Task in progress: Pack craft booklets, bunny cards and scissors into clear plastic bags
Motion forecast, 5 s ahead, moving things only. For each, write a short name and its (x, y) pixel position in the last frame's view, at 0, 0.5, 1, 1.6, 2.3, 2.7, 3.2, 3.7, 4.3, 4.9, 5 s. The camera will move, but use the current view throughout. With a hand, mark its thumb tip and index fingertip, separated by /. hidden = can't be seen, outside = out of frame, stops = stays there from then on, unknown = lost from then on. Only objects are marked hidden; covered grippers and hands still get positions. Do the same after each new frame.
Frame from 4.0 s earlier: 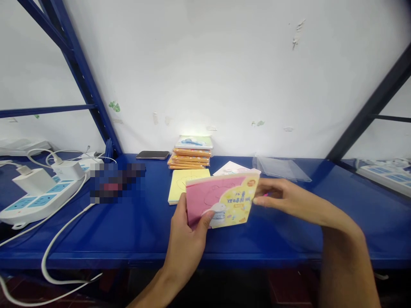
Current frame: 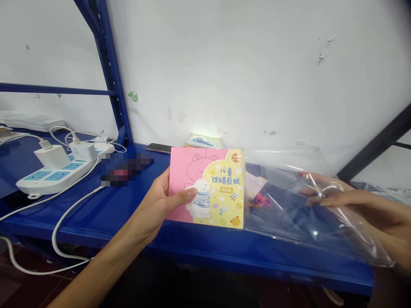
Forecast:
pink craft booklet with yellow bunny card: (207, 187) (208, 184) (214, 194) (214, 193) (202, 177) (225, 203) (222, 204) (203, 190) (202, 196) (208, 200) (208, 201)
clear plastic bag: hidden hidden hidden (301, 200) (236, 182) (224, 201) (221, 201) (202, 189) (202, 194) (208, 198) (208, 199)
orange scissors: hidden hidden hidden hidden (243, 204) (242, 203) (241, 202) (241, 202) (269, 189) (248, 184) (248, 184)
left hand: (199, 191)/(195, 166) (199, 188)/(195, 165) (207, 194)/(206, 175) (205, 193)/(206, 180) (196, 188)/(189, 162) (198, 200)/(203, 176) (209, 190)/(205, 174) (192, 173)/(189, 174) (188, 173)/(186, 175) (204, 184)/(195, 182) (204, 185)/(196, 181)

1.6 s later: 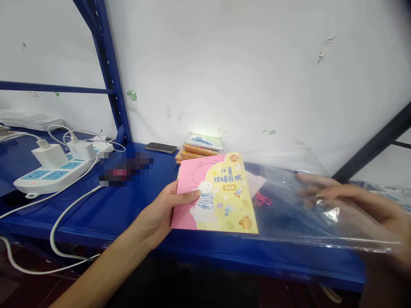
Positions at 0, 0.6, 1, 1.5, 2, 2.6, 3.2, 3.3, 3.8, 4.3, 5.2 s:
pink craft booklet with yellow bunny card: (213, 192) (199, 176) (227, 201) (226, 201) (206, 187) (202, 192) (205, 198) (205, 199) (205, 198) (205, 198) (214, 204)
clear plastic bag: (301, 199) (234, 181) (227, 200) (226, 198) (206, 185) (202, 190) (205, 195) (205, 196) (206, 196) (205, 196) (214, 202)
orange scissors: hidden (242, 203) (241, 203) (241, 202) (241, 201) (269, 188) (246, 182) (246, 182) (230, 190) (193, 213) (198, 217)
left hand: (204, 193)/(205, 180) (195, 188)/(188, 162) (197, 200)/(202, 176) (208, 190)/(204, 173) (190, 172)/(188, 174) (187, 173)/(185, 174) (203, 184)/(194, 182) (203, 185)/(195, 180) (202, 188)/(196, 182) (202, 187)/(198, 179) (199, 187)/(195, 169)
right hand: (318, 200)/(318, 204) (313, 202)/(312, 171) (240, 202)/(230, 199) (237, 195)/(230, 197) (244, 197)/(243, 194) (255, 190)/(259, 189) (251, 184)/(245, 180) (252, 183)/(246, 179) (239, 186)/(234, 181) (237, 190)/(233, 185) (243, 198)/(243, 198)

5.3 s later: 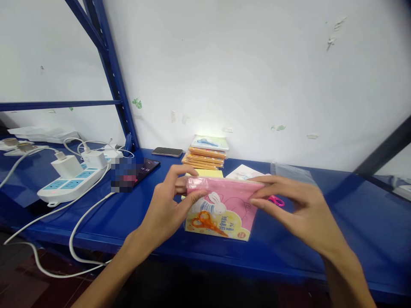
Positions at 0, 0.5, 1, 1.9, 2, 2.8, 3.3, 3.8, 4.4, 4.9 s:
pink craft booklet with yellow bunny card: (222, 209) (222, 210) (222, 210) (223, 213) (223, 213) (225, 194) (211, 140) stops
clear plastic bag: (222, 207) (222, 208) (222, 208) (223, 211) (223, 211) (226, 192) (211, 140) stops
orange scissors: (207, 223) (205, 224) (205, 224) (208, 227) (208, 227) (214, 210) (208, 142) (208, 139) stops
left hand: (205, 191)/(198, 175) (201, 193)/(189, 204) (199, 189)/(195, 181) (192, 198)/(200, 188) (190, 198)/(199, 189) (167, 178)/(176, 159) (152, 170)/(168, 174) (174, 179)/(181, 185) (190, 188)/(193, 184) (198, 197)/(203, 182)
right hand: (252, 199)/(253, 200) (249, 190)/(274, 203) (252, 192)/(251, 183) (263, 197)/(248, 181) (268, 196)/(252, 180) (242, 192)/(236, 193) (225, 131)/(227, 134) (248, 147)/(246, 150) (261, 165)/(263, 172) (256, 167)/(258, 170)

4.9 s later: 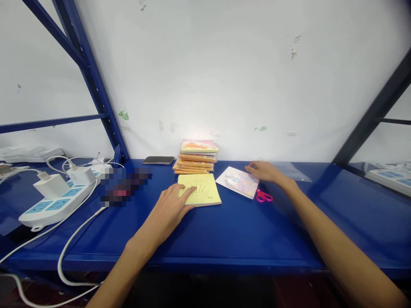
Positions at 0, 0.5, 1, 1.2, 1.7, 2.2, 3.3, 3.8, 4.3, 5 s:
yellow craft booklet: (200, 189) (200, 189) (200, 189) (200, 189) (198, 185) (196, 182) (206, 210) (206, 210) (206, 210) (196, 183)
lilac bunny card: (239, 182) (240, 182) (240, 178) (241, 178) (246, 177) (247, 186) (232, 206) (232, 205) (211, 208) (207, 181)
left hand: (191, 203)/(195, 188) (190, 203)/(194, 189) (192, 202)/(195, 188) (188, 201)/(201, 191) (194, 205)/(195, 195) (189, 195)/(190, 194) (205, 253)/(210, 242) (195, 226)/(191, 198) (188, 221)/(183, 194) (186, 187)/(186, 180)
right hand: (246, 167)/(248, 170) (249, 165)/(250, 169) (252, 154)/(251, 161) (252, 154)/(250, 161) (255, 149)/(255, 162) (246, 150)/(261, 168) (223, 165)/(226, 184) (231, 185)/(254, 204) (216, 190)/(231, 203) (213, 180)/(215, 170)

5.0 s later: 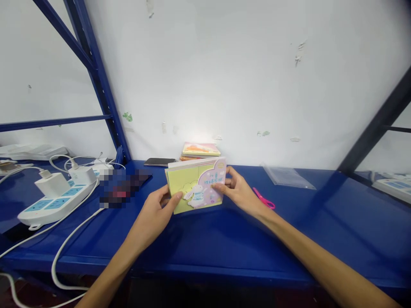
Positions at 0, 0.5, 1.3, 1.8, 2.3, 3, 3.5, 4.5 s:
yellow craft booklet: (196, 186) (195, 193) (199, 196) (199, 195) (199, 195) (181, 188) (195, 202) (193, 213)
lilac bunny card: (207, 185) (207, 193) (212, 195) (212, 195) (212, 195) (197, 186) (209, 206) (204, 220)
clear plastic bag: (288, 177) (288, 177) (288, 177) (288, 177) (287, 180) (260, 213) (253, 240) (249, 239)
left hand: (186, 190)/(186, 182) (194, 193)/(185, 181) (202, 196)/(192, 183) (201, 200)/(193, 189) (201, 200)/(193, 190) (186, 191)/(176, 178) (199, 202)/(190, 188) (192, 210)/(192, 195)
right hand: (214, 184)/(216, 174) (210, 198)/(203, 189) (209, 199)/(205, 190) (279, 160)/(278, 164) (261, 179)/(266, 178) (226, 193)/(245, 202) (225, 213)/(222, 208) (224, 207)/(223, 215)

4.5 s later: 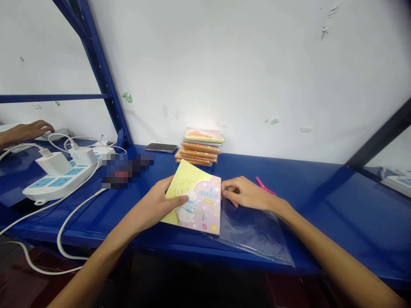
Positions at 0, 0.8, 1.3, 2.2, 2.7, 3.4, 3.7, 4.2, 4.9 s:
yellow craft booklet: (192, 198) (194, 202) (196, 205) (195, 204) (195, 205) (202, 201) (203, 201) (207, 218) (218, 169)
lilac bunny card: (203, 206) (204, 210) (206, 212) (205, 211) (207, 213) (213, 208) (213, 208) (219, 231) (219, 181)
clear plastic bag: (249, 226) (252, 225) (252, 224) (252, 224) (253, 225) (250, 216) (251, 218) (252, 252) (223, 188)
left hand: (192, 195)/(192, 181) (194, 199)/(196, 188) (194, 200)/(190, 187) (195, 199)/(190, 186) (198, 200)/(194, 182) (206, 197)/(196, 182) (204, 195)/(196, 178) (208, 214)/(205, 184) (206, 185)/(204, 168)
right hand: (224, 194)/(222, 202) (233, 188)/(223, 185) (229, 191)/(223, 187) (226, 196)/(232, 203) (226, 191)/(239, 201) (227, 186)/(235, 196) (236, 169)/(235, 173) (234, 211)/(233, 215) (234, 172)/(228, 161)

